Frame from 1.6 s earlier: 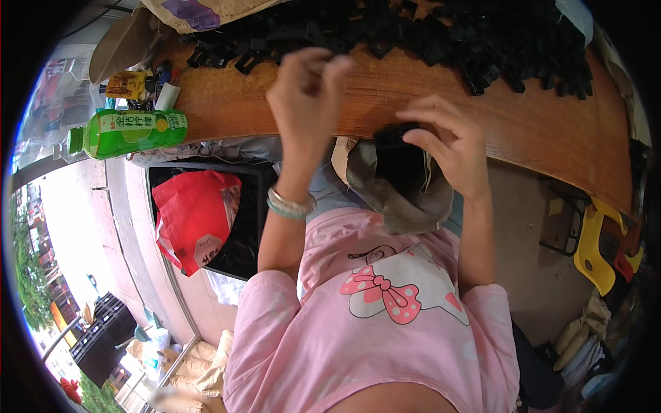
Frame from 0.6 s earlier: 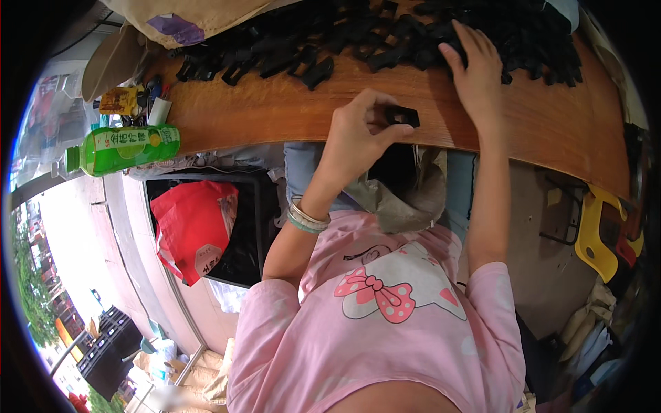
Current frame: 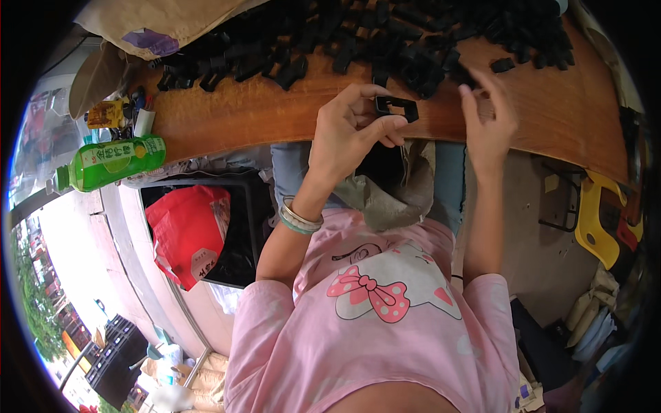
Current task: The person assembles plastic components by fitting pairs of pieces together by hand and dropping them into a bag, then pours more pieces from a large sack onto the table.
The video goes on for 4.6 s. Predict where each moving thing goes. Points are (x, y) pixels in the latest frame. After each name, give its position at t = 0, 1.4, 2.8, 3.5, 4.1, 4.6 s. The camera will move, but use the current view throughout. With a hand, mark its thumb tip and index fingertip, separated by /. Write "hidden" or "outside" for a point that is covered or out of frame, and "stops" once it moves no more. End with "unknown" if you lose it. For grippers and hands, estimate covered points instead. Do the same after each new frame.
black plastic frame: hidden hidden (344, 115) (372, 119) hidden hidden
black plastic insert: hidden hidden (359, 106) (387, 112) hidden hidden
black plastic frame: hidden hidden hidden hidden (334, 80) (368, 102)
black plastic insert: hidden hidden hidden hidden (424, 76) (381, 97)
left hand: (402, 120)/(390, 97) (339, 61)/(334, 50) (350, 131)/(353, 106) (382, 132)/(374, 94) (321, 86)/(325, 74) (367, 115)/(374, 89)
right hand: (468, 89)/(475, 70) (447, 89)/(442, 67) (371, 120)/(364, 98) (388, 125)/(381, 94) (423, 85)/(430, 74) (392, 114)/(391, 95)

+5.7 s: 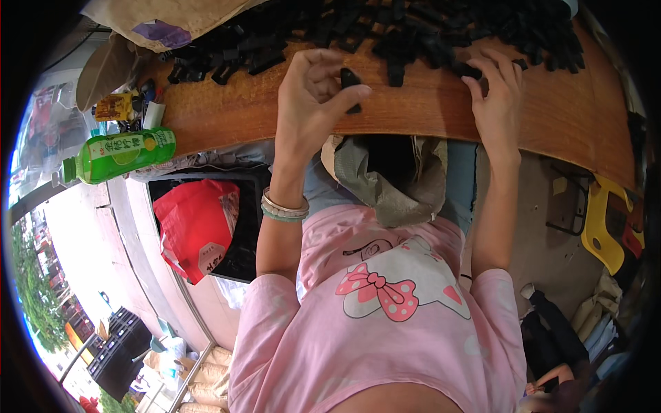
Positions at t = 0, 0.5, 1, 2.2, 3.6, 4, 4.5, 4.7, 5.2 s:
black plastic frame: (350, 89) (389, 97) (394, 103) hidden hidden hidden hidden hidden hidden
black plastic insert: (470, 71) (433, 84) (409, 98) hidden hidden hidden hidden hidden hidden
black plastic frame: hidden hidden hidden hidden (349, 24) (379, 98) (374, 84) (388, 89) hidden
left hand: (364, 83)/(352, 76) (400, 98)/(395, 84) (406, 115)/(403, 90) (382, 94)/(380, 72) (353, 41)/(346, 26) (381, 111)/(372, 86) (386, 95)/(390, 80) (403, 96)/(400, 72) (340, 18)/(332, 12)
right hand: (469, 74)/(472, 59) (431, 105)/(444, 89) (416, 109)/(414, 88) (396, 85)/(393, 56) (406, 89)/(406, 67) (407, 89)/(405, 66) (407, 91)/(398, 72) (409, 91)/(403, 66) (443, 66)/(448, 61)

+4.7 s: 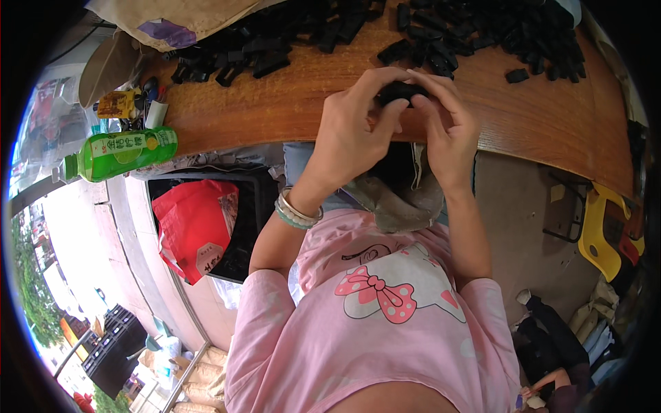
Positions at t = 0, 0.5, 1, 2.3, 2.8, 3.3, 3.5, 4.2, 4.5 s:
black plastic frame: hidden hidden (394, 90) (405, 100) hidden hidden hidden hidden hidden
black plastic insert: hidden (444, 64) (431, 73) (421, 98) hidden hidden hidden hidden hidden
black plastic frame: hidden hidden (335, 35) (335, 35) (348, 29) (374, 91) (389, 96) (404, 99) hidden
black plastic insert: hidden hidden hidden hidden hidden (449, 52) (418, 75) (418, 97) hidden
left hand: (407, 104)/(406, 79) (347, 22)/(340, 16) (403, 101)/(404, 81) (414, 117)/(414, 78) (339, 34)/(336, 21) (380, 101)/(381, 82) (394, 109)/(389, 87) (405, 104)/(408, 74) (381, 6)/(369, 5)
right hand: (414, 98)/(409, 73) (447, 74)/(452, 69) (445, 86)/(446, 68) (420, 107)/(420, 80) (431, 76)/(432, 68) (448, 65)/(443, 44) (427, 88)/(425, 68) (417, 110)/(420, 88) (401, 131)/(392, 118)

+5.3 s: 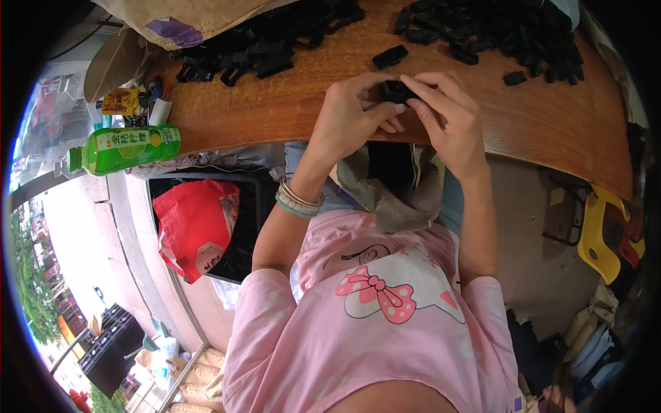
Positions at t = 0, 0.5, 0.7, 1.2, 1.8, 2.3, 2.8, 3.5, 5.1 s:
black plastic frame: hidden hidden hidden (333, 82) (370, 89) (374, 91) (386, 99) hidden hidden
black plastic insert: (389, 57) (389, 57) (389, 57) (390, 58) (385, 83) (389, 87) (401, 94) hidden hidden
black plastic frame: hidden hidden hidden hidden hidden hidden hidden (343, 72) (385, 100)
black plastic insert: hidden hidden hidden hidden hidden hidden hidden (432, 53) (400, 94)
left hand: (398, 108)/(397, 84) (397, 111)/(397, 81) (390, 116)/(390, 83) (327, 77)/(321, 73) (368, 102)/(369, 78) (381, 103)/(383, 77) (390, 107)/(379, 77) (353, 80)/(336, 70) (385, 112)/(387, 79)
right hand: (412, 103)/(405, 81) (406, 105)/(398, 73) (410, 107)/(405, 84) (396, 67)/(388, 51) (396, 96)/(390, 79) (389, 105)/(388, 73) (402, 108)/(401, 80) (420, 53)/(426, 37) (398, 104)/(400, 74)

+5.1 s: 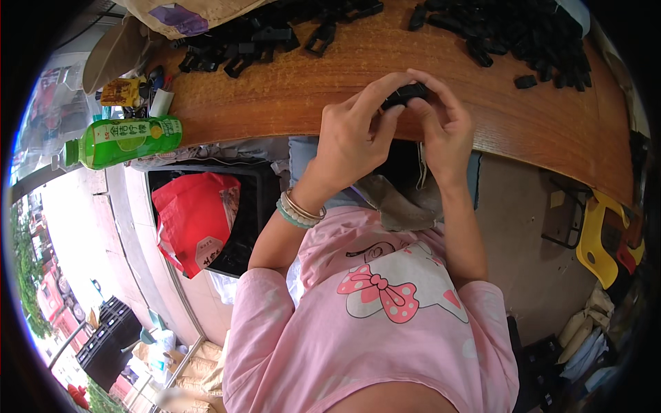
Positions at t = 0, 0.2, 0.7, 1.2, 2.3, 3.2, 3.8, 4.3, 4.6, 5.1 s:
pile of black plastic inserts: (511, 33) (511, 33) (511, 33) (511, 33) (511, 33) (533, 38) (521, 43) stops
black plastic frame: (398, 97) (402, 132) hidden hidden hidden hidden hidden hidden hidden hidden
black plastic insert: (413, 92) (417, 128) hidden hidden hidden hidden hidden hidden hidden hidden
black plastic frame: (320, 38) (320, 38) (331, 44) (387, 67) hidden hidden hidden hidden hidden hidden
black plastic insert: (479, 53) (479, 53) (475, 59) (416, 68) hidden hidden hidden hidden hidden hidden
black plastic frame: hidden hidden hidden hidden (375, 27) (396, 81) (391, 89) (400, 100) (400, 118) hidden
black plastic insert: hidden hidden hidden hidden hidden hidden (435, 67) (415, 96) (413, 116) hidden
black plastic frame: hidden hidden hidden hidden hidden (378, 50) (378, 50) (378, 50) (378, 50) (394, 79)
left hand: (397, 109)/(401, 75) (375, 76)/(370, 50) (337, 52)/(323, 37) (396, 76)/(386, 53) (363, 44)/(354, 38) (412, 87)/(396, 74) (398, 99)/(392, 80) (409, 112)/(408, 88) (397, 84)/(386, 62) (380, 78)/(382, 60)
right hand: (410, 101)/(414, 71) (414, 127)/(411, 106) (473, 65)/(481, 56) (420, 86)/(428, 66) (429, 63)/(424, 47) (434, 37)/(432, 19) (432, 81)/(441, 66) (416, 105)/(415, 79) (418, 123)/(414, 103) (484, 106)/(487, 87)

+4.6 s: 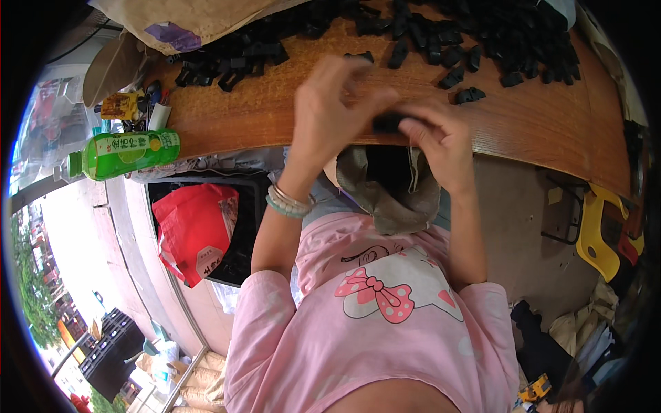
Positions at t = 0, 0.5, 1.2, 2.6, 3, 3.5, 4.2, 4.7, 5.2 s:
large brown sack: (186, 21) (186, 21) (186, 21) outside outside outside outside stops
pile of black plastic frames: (258, 46) (258, 46) (258, 46) (281, 39) (284, 36) (292, 31) (322, 34) (321, 40) (321, 40)
pile of black plastic inserts: (498, 37) (498, 37) (498, 37) (498, 37) (498, 37) (498, 37) (498, 37) (505, 11) (508, 17)
black plastic frame: (359, 59) (371, 87) (399, 134) hidden hidden hidden hidden hidden hidden
black plastic insert: (469, 95) (464, 105) (417, 130) hidden hidden hidden hidden hidden hidden
left hand: (380, 91)/(367, 71) (362, 87)/(364, 69) (401, 144)/(395, 117) (344, 70)/(309, 39) (372, 109)/(349, 44) (375, 78)/(348, 18) (386, 111)/(375, 54) (493, 130)/(516, 101) (501, 136)/(521, 105)
right hand: (403, 128)/(397, 108) (469, 106)/(470, 87) (414, 136)/(419, 116) outside outside outside (528, 17)/(524, 11) (517, 7)/outside (564, 34)/(558, 23)

